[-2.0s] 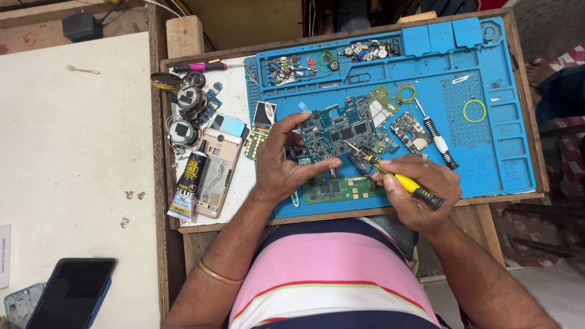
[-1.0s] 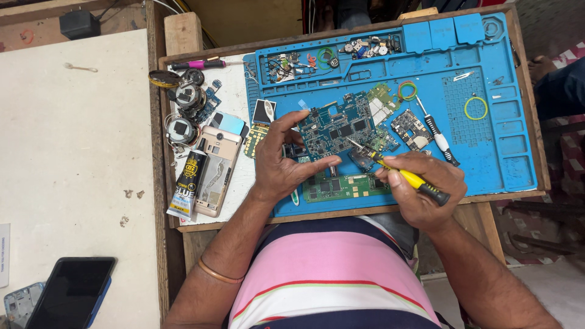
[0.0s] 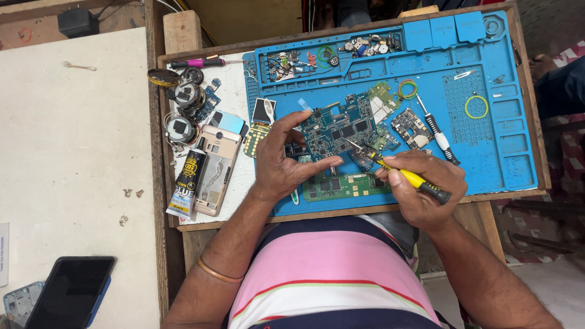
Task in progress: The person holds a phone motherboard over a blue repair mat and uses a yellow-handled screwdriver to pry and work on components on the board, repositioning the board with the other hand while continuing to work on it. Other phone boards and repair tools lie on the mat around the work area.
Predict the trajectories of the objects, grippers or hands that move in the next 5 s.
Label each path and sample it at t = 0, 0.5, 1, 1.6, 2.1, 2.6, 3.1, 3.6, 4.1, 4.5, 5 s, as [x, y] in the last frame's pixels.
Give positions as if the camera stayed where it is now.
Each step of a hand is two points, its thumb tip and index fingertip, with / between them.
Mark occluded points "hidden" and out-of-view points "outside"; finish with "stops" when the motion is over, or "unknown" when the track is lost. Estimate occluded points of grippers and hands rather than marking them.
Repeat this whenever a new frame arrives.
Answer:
yellow and black screwdriver: [404, 175] [411, 169] [390, 175] [384, 182] [389, 182] [403, 173] [403, 173] [411, 168] [409, 170] [405, 175] [403, 176]
left hand: [338, 167]/[307, 114] [337, 166]/[307, 115] [339, 168]/[308, 116] [337, 164]/[305, 117] [337, 165]/[307, 114] [339, 168]/[313, 118] [340, 169]/[318, 125] [339, 168]/[311, 118] stops
right hand: [393, 169]/[390, 158] [402, 166]/[397, 154] [382, 171]/[381, 159] [377, 175]/[375, 166] [381, 175]/[380, 167] [392, 168]/[392, 155] [393, 167]/[392, 155] [401, 162]/[399, 151] [400, 164]/[397, 153] [395, 169]/[392, 160] [392, 170]/[390, 161]

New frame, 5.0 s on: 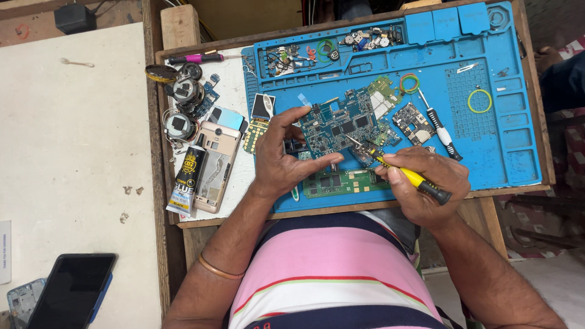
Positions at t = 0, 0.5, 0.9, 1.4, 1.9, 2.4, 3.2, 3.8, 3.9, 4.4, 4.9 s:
yellow and black screwdriver: [404, 171] [407, 169] [409, 167] [414, 162] [416, 160] [414, 162] [404, 168] [400, 170] stops
right hand: [392, 165]/[390, 156] [397, 161]/[393, 155] [400, 160]/[395, 152] [408, 153]/[401, 148] [408, 153]/[402, 145] [404, 156]/[399, 149] [393, 163]/[392, 154] [389, 165]/[388, 156] stops

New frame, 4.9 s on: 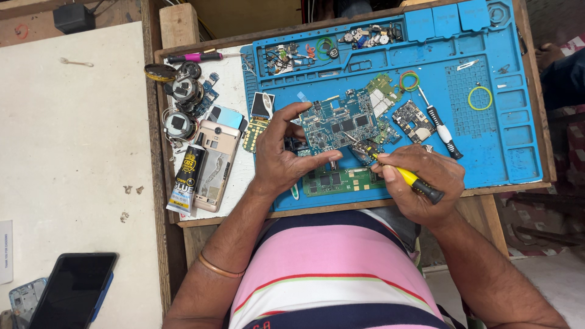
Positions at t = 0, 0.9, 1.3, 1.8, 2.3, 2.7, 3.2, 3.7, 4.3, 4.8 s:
yellow and black screwdriver: [399, 171] [400, 172] [396, 176] [385, 181] [375, 179] [376, 179] [375, 178] [379, 180] [390, 174] [405, 170]
right hand: [385, 165]/[385, 156] [387, 165]/[387, 157] [384, 168]/[383, 161] [370, 173]/[375, 169] [362, 173]/[362, 169] [363, 175]/[364, 171] [362, 173]/[363, 167] [367, 172]/[370, 169] [375, 168]/[382, 163] [389, 163]/[395, 153]

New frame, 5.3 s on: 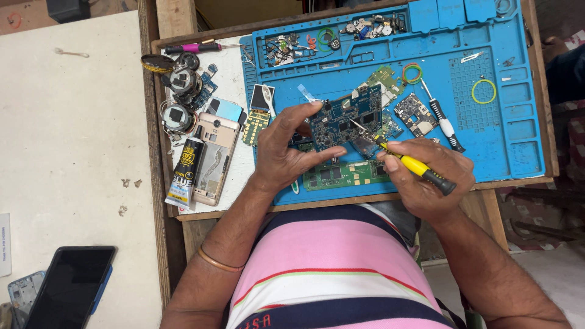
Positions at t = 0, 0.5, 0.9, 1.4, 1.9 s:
blue motherboard: [346, 120] [345, 118] [344, 119] [340, 116] [334, 108]
yellow and black screwdriver: [405, 159] [412, 150] [416, 148] [417, 148] [437, 154]
left hand: [341, 157]/[319, 106] [341, 157]/[320, 108] [342, 160]/[318, 105] [339, 158]/[311, 102] [334, 153]/[301, 95]
right hand: [389, 155]/[393, 141] [399, 146]/[401, 136] [403, 143]/[404, 135] [403, 144]/[405, 135] [423, 146]/[420, 135]

